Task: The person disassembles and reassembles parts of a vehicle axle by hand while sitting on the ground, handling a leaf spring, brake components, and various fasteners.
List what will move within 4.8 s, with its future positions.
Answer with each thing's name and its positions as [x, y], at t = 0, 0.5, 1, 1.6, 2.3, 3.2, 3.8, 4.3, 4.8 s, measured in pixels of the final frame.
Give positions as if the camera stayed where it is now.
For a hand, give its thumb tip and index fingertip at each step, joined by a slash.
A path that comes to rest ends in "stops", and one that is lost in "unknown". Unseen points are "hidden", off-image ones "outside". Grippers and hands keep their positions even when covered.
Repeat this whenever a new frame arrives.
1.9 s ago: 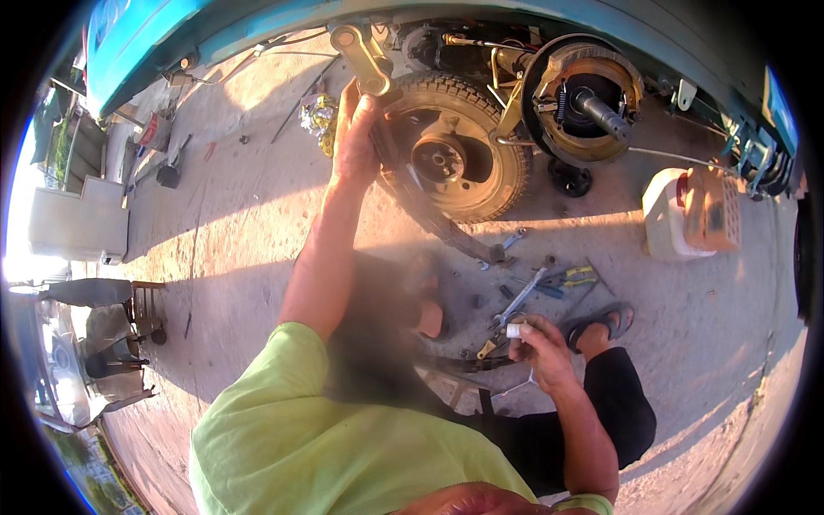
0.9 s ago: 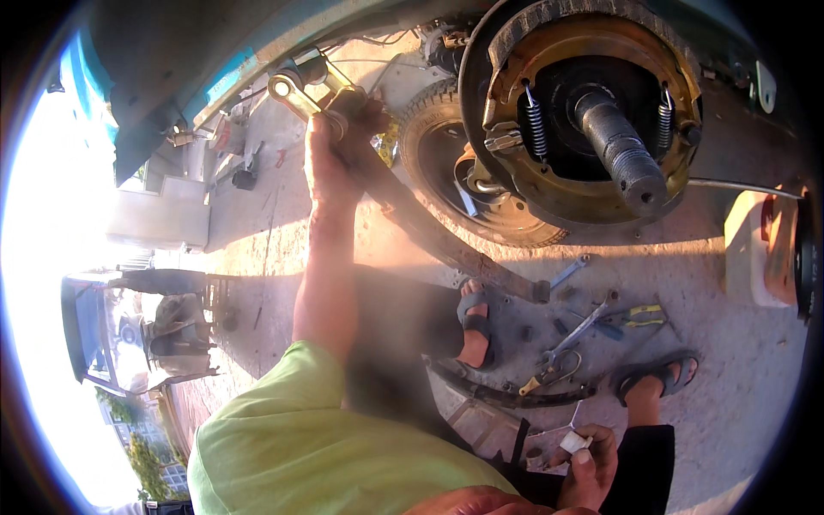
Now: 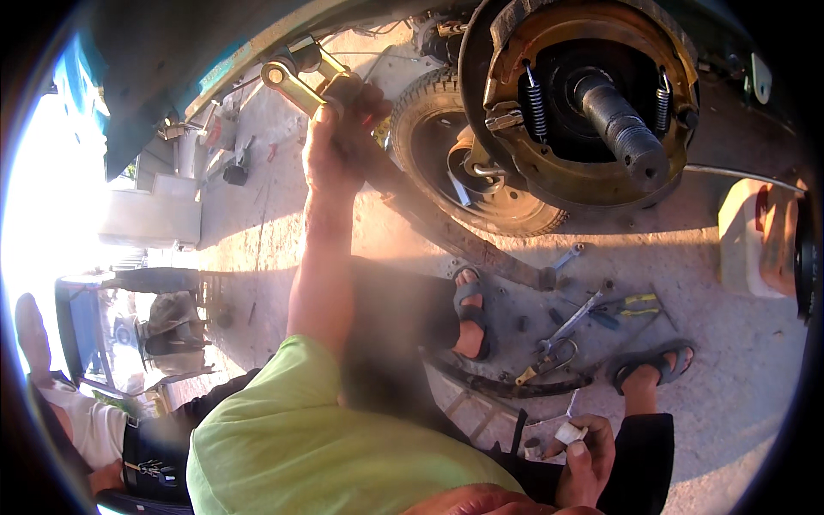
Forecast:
rusty curved leaf spring: [422, 216] [419, 232] [432, 238] [433, 233] [439, 235] [474, 219] [505, 203] [446, 128] [419, 164]
brass-colored shackle with two pins: [294, 89] [334, 93] hidden hidden hidden hidden [374, 55] [385, 44] [373, 52]
flat two-hole shackle plate: [333, 63] hidden hidden hidden hidden hidden hidden [366, 53] [360, 49]
small white plastic bushing: [568, 434] [549, 408] [577, 381] [582, 351] [586, 325] [586, 325] [586, 325] hidden hidden
left hand: [319, 112]/[349, 79] [337, 98]/[355, 77] [324, 104]/[352, 85] [321, 104]/[350, 77] [321, 104]/[355, 73] [374, 93]/[395, 83] [382, 111]/[410, 90] [392, 113]/[415, 95] [372, 123]/[403, 94]
right hand: [576, 446]/[575, 422] [554, 414]/[556, 399] [575, 383]/[583, 377] [581, 353]/[594, 352] [558, 351]/[561, 347] [578, 273]/[572, 271] [614, 264]/[607, 266] [503, 178]/[522, 161] [338, 0]/[370, 12]

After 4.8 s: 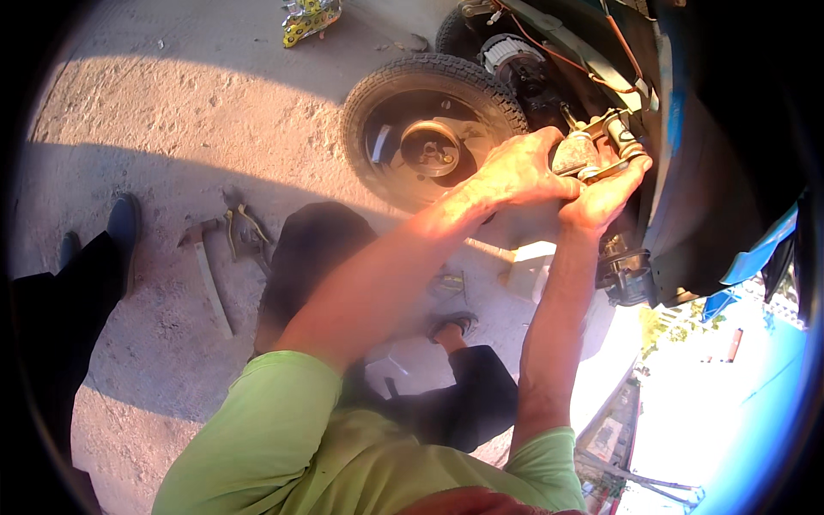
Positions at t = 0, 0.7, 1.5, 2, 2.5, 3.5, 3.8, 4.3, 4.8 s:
rusty curved leaf spring: [534, 206] [543, 178] [548, 184] [546, 200] [549, 204] [518, 184] [509, 186] [510, 183] [505, 177]
flat two-hole shackle plate: [595, 125] [608, 125] [613, 127] [612, 121] [610, 121] [588, 123] stops
left hand: [576, 193]/[555, 150] [597, 98]/[596, 103] [602, 134]/[611, 113] [602, 134]/[608, 112] [602, 130]/[602, 113] [554, 126]/[517, 165] [559, 130]/[515, 163] [558, 123]/[513, 161] [544, 122]/[511, 162]
right hand: [649, 161]/[617, 123] [660, 173]/[636, 129] [653, 173]/[632, 132] [652, 168]/[623, 135] [641, 152]/[615, 131] [600, 145]/[577, 115] [594, 145]/[578, 118] [601, 148]/[577, 115] [602, 138]/[577, 109]

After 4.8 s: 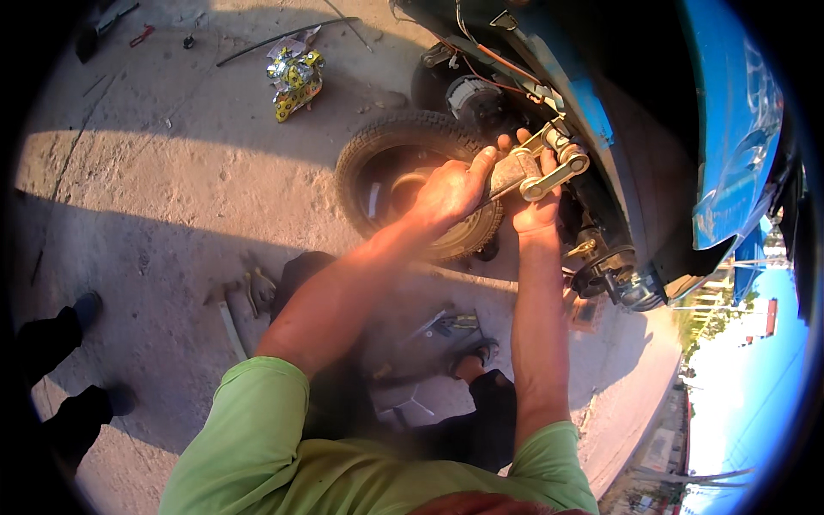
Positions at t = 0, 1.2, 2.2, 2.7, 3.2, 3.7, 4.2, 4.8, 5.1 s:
left hand: [491, 150]/[476, 194] [493, 141]/[489, 164] [516, 136]/[528, 148] [523, 133]/[532, 148] [526, 137]/[533, 148] [522, 130]/[531, 145] [516, 135]/[527, 146] [522, 139]/[528, 149] [527, 134]/[533, 150]
right hand: [552, 148]/[523, 129] [543, 163]/[514, 150] [558, 186]/[527, 159] [557, 186]/[525, 159] unknown

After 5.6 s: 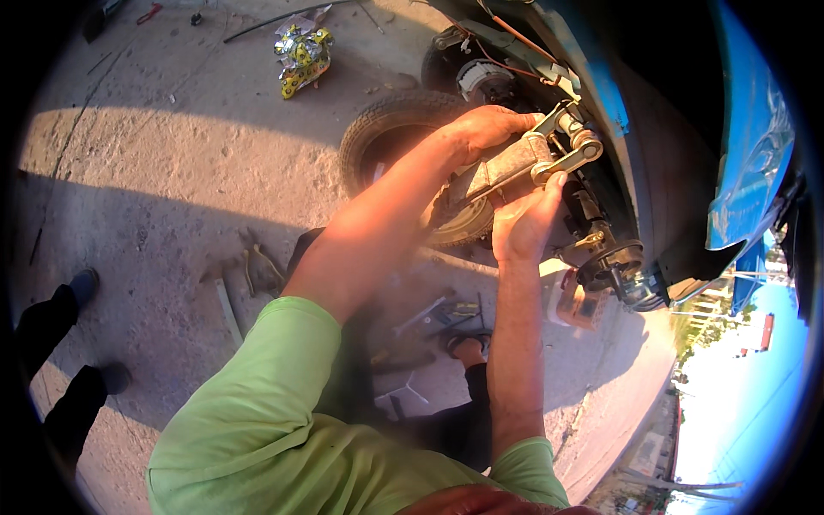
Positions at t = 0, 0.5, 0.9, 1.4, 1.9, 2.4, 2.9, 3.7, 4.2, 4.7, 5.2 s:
rusty curved leaf spring: [469, 186] [466, 187] [467, 187] [463, 188] [463, 188] [464, 187] [464, 195] [463, 199] [458, 207] [455, 216] [475, 251]
flat two-hole shackle plate: [548, 120] [547, 120] [549, 121] [547, 121] [549, 120] [548, 121] [554, 114] [553, 112] [549, 103] hidden hidden
left hand: [538, 123]/[544, 136] [533, 114]/[544, 130] [535, 118]/[544, 134] [531, 111]/[543, 130] [533, 116]/[542, 131] [542, 108]/[539, 123] [544, 122]/[536, 117] [550, 122]/[546, 111] [544, 116]/[534, 111] [536, 109]/[533, 113] [480, 77]/[472, 92]

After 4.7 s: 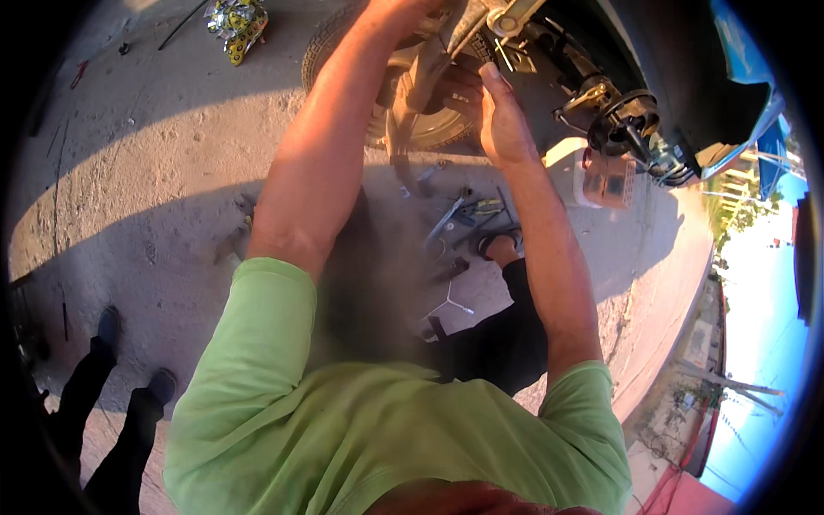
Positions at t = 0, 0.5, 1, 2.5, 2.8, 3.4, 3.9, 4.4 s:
rusty curved leaf spring: [409, 97] [449, 129] [449, 129] [432, 76] [444, 82] [428, 80] [439, 74] [447, 72]
brass-colored shackle with two pins: [518, 13] [518, 13] [518, 13] [536, 8] [539, 11] [538, 14] [545, 18] [544, 18]
small white plastic bushing: hidden [446, 224] hidden hidden hidden outside outside outside
right hand: [487, 66]/[458, 60] [459, 215]/[463, 209] [446, 222]/[449, 220] outside outside outside outside outside

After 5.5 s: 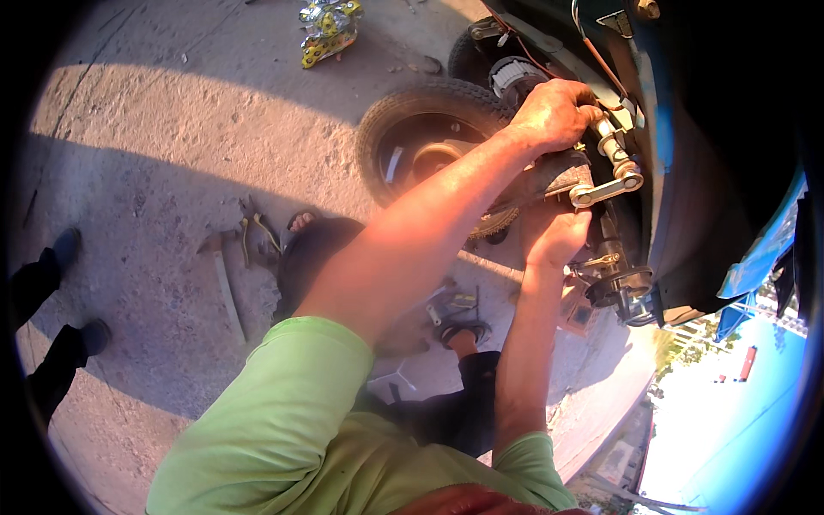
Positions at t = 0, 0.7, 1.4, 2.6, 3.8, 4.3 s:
rusty curved leaf spring: [505, 206] [502, 206] [484, 207] [495, 208] [470, 193] [488, 181]
left hand: [598, 114]/[593, 108] [601, 122]/[595, 117] [597, 128]/[593, 119] [625, 180]/[604, 135] [621, 182]/[610, 133] [625, 172]/[614, 140]
right hand: [586, 196]/[564, 161] [489, 187]/[494, 177] [482, 188]/[482, 183] [487, 197]/[478, 209] [488, 173]/[485, 157] [592, 217]/[570, 144]

